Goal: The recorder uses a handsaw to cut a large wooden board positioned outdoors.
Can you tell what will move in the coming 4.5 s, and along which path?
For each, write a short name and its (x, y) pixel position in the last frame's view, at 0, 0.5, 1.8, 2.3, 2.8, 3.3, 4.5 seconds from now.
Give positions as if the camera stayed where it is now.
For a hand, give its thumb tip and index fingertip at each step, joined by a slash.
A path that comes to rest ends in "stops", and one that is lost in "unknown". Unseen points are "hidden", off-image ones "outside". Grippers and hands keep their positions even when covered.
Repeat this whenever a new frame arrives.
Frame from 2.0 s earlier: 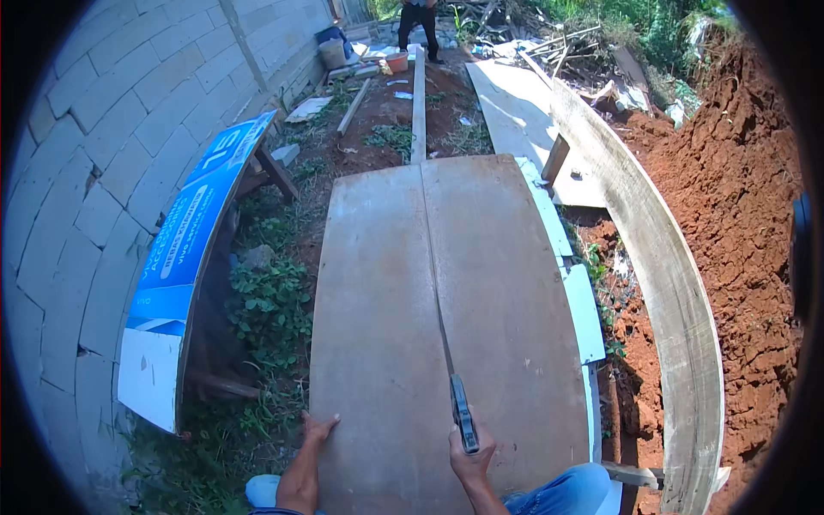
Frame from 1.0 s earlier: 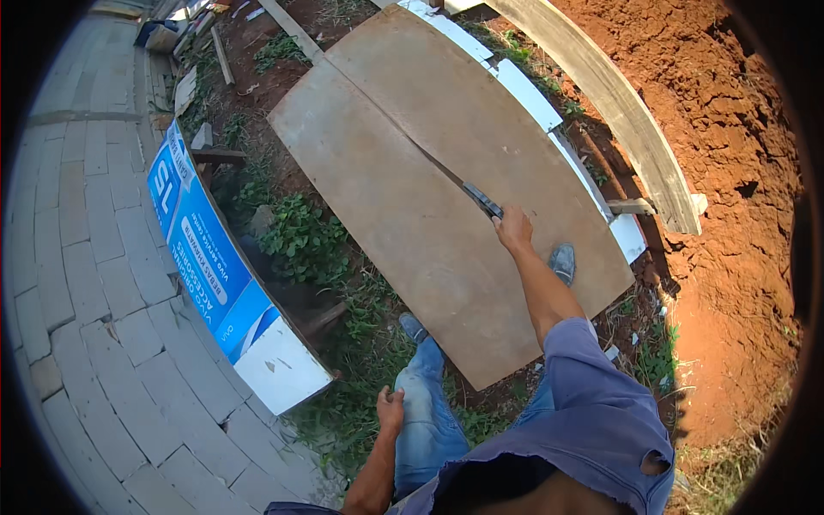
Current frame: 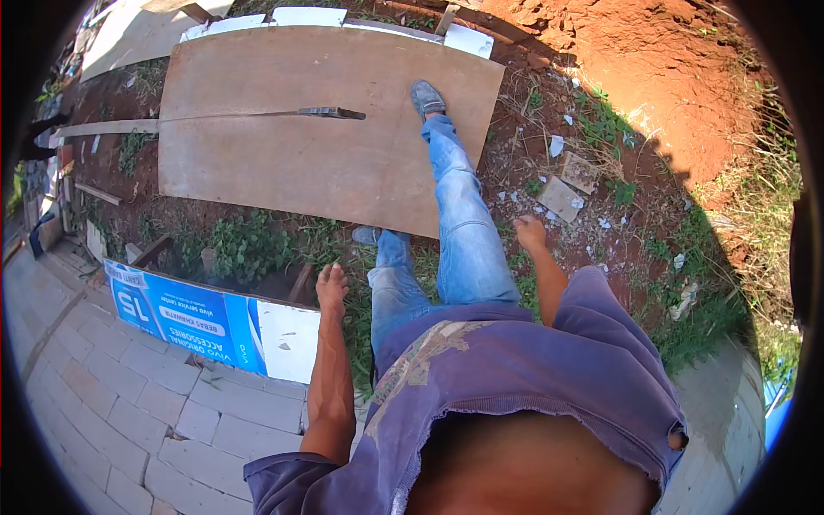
large brown plywood board: (322, 122) (322, 122) (322, 122) (322, 122) (322, 122) (322, 122) (360, 131)
left hand: (336, 263)/(330, 264) (354, 282)/(345, 282) (364, 219)/(351, 229) (363, 199)/(360, 212) (365, 199)/(362, 212) (354, 210)/(347, 221) (343, 218)/(336, 226)
right hand: (514, 221)/(520, 218) (486, 205)/(491, 201) (402, 138)/(399, 116) (395, 139)/(384, 109) (395, 136)/(383, 106) (380, 150)/(375, 127) (487, 141)/(475, 142)

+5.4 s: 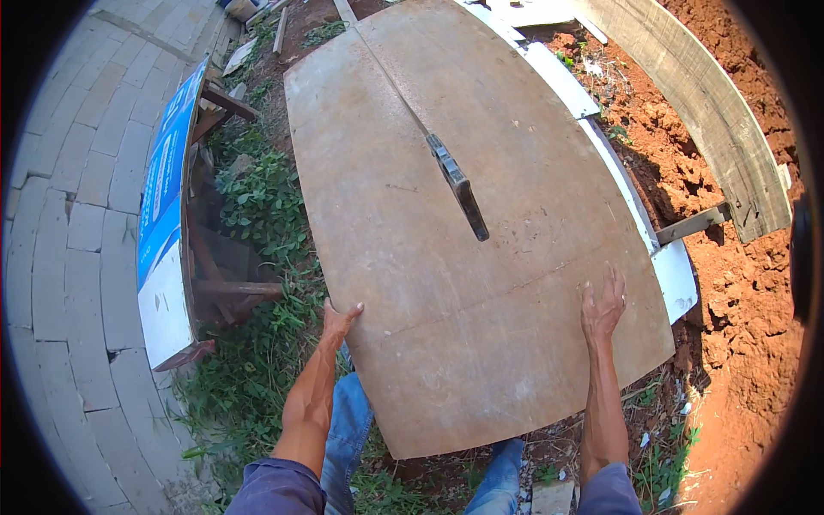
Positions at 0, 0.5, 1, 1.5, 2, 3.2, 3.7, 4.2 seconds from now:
handsaw with dark handle: (442, 157) (442, 157) (442, 157) (442, 157) (440, 147) (429, 117) (421, 129) (423, 131)
large brown plywood board: (457, 200) (442, 186) (447, 182) (414, 188) stops
left hand: (363, 305)/(331, 296) (370, 316)/(338, 300) (367, 321)/(327, 311) (356, 327)/(313, 308) (394, 256)/(369, 219) (344, 213)/(328, 194) (322, 217)/(308, 201) (326, 220)/(314, 205)
right hand: (592, 283)/(608, 265) (587, 248)/(603, 238) (589, 252)/(605, 242) (573, 251)/(592, 239) (463, 195)/(477, 167) (444, 114)/(449, 126) (443, 127)/(444, 129) (447, 127)/(449, 141)

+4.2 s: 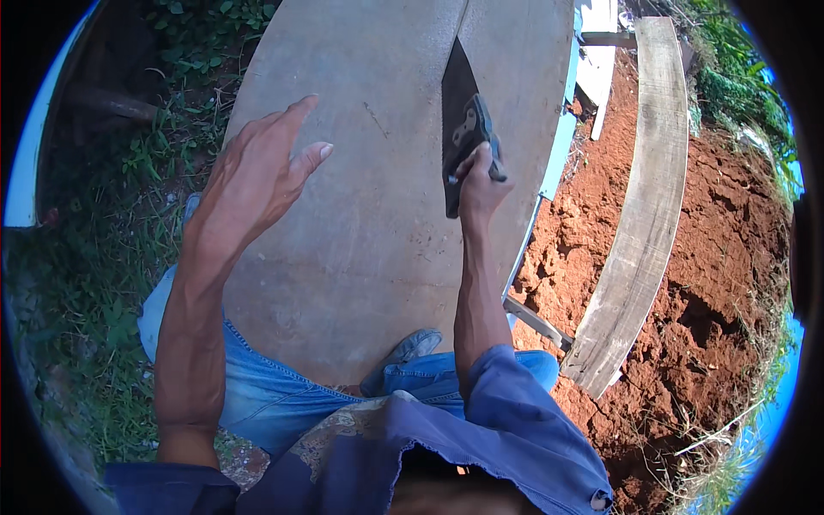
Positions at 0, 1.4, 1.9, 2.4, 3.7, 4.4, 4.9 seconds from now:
handsaw with dark handle: (462, 116) (461, 226) (451, 216) (453, 202) (471, 96) (447, 184) (446, 185)
left hand: (318, 147)/(307, 101) (315, 131)/(298, 90) (296, 127)/(283, 88) (323, 122)/(309, 83) (335, 124)/(322, 85) (301, 107)/(288, 71) (303, 106)/(290, 68)
right hand: (485, 143)/(471, 149) (488, 309)/(492, 281) (476, 315)/(481, 289) (479, 288)/(484, 263) (486, 105)/(472, 119) (477, 241)/(477, 221) (475, 239)/(472, 220)

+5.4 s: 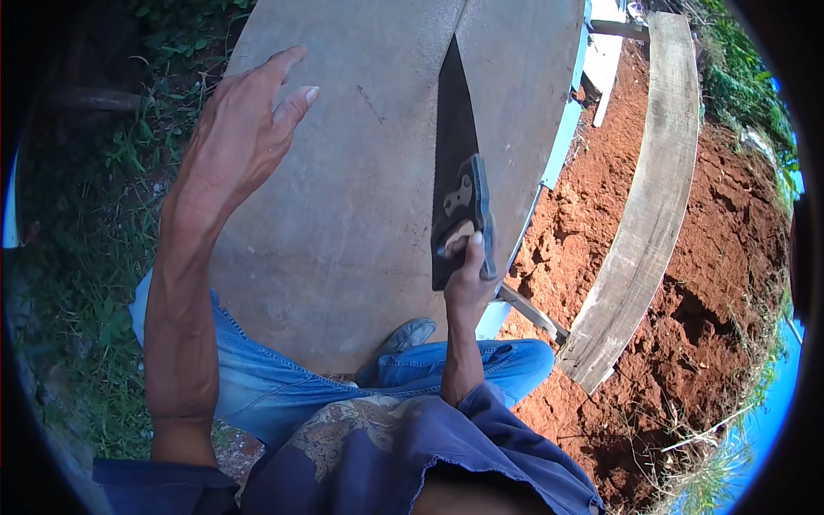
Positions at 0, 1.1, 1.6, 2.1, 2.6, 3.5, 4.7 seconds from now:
handsaw with dark handle: (458, 165) (464, 214) (472, 220) (464, 217) (462, 219) (462, 130) (464, 233)
left hand: (315, 89)/(301, 48) (298, 76)/(283, 38) (292, 79)/(280, 41) (290, 68)/(278, 33) (285, 61)/(274, 30) (314, 56)/(303, 24) (273, 48)/(263, 18)
right hand: (486, 223)/(485, 203) (484, 277)/(487, 247) (492, 302)/(493, 270) (487, 302)/(490, 270) (479, 307)/(483, 274) (481, 184)/(479, 170) (487, 314)/(490, 282)

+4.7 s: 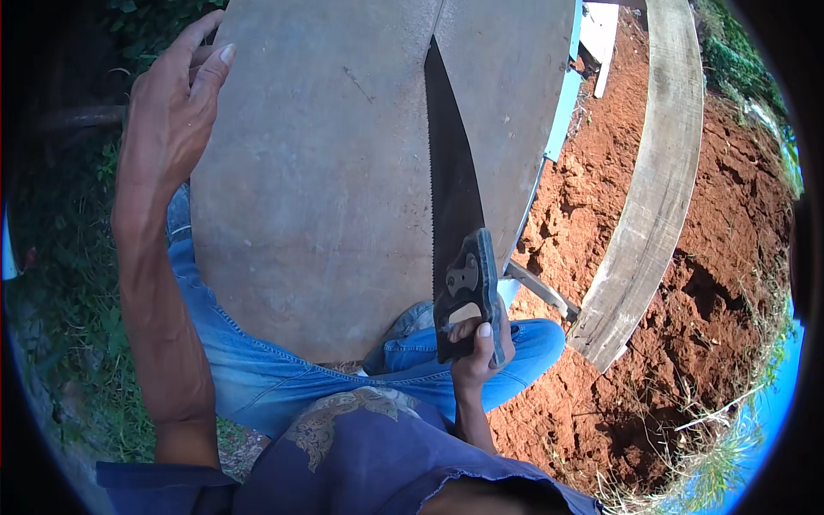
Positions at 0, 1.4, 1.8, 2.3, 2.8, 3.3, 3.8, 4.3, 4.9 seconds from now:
handsaw with dark handle: (457, 212) (444, 132) (451, 65) (467, 83) stops
left hand: (236, 45)/(226, 18) (245, 45)/(238, 18) (240, 53)/(232, 22) (264, 94)/(259, 55) (229, 114)/(221, 81) (142, 154)/(126, 123) (205, 352)/(145, 368) (188, 322)/(130, 342) (255, 348)/(186, 334)
right hand: (486, 295)/(488, 261) (471, 184)/(467, 173) (463, 83)/(455, 88) (408, 191)/(435, 176) (386, 189)/(401, 184) (387, 188)/(399, 186) (420, 187)/(421, 174) (663, 199)/(682, 196) (657, 192)/(669, 180)

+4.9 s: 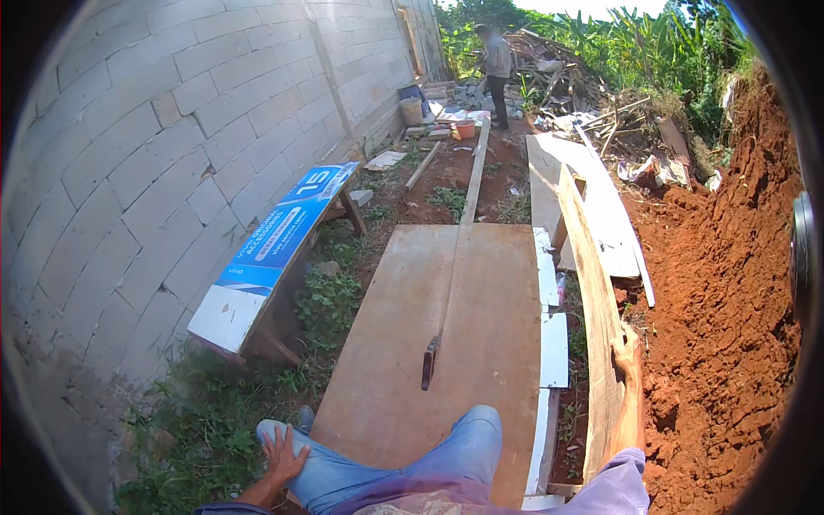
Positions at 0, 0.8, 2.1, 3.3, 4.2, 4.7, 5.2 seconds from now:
left hand: (307, 449)/(283, 427) (328, 477)/(327, 452) (335, 475)/(336, 455) (325, 466)/(322, 446) unknown
right hand: (621, 334)/(627, 314) (631, 326)/(634, 313) (231, 417)/(212, 391) unknown

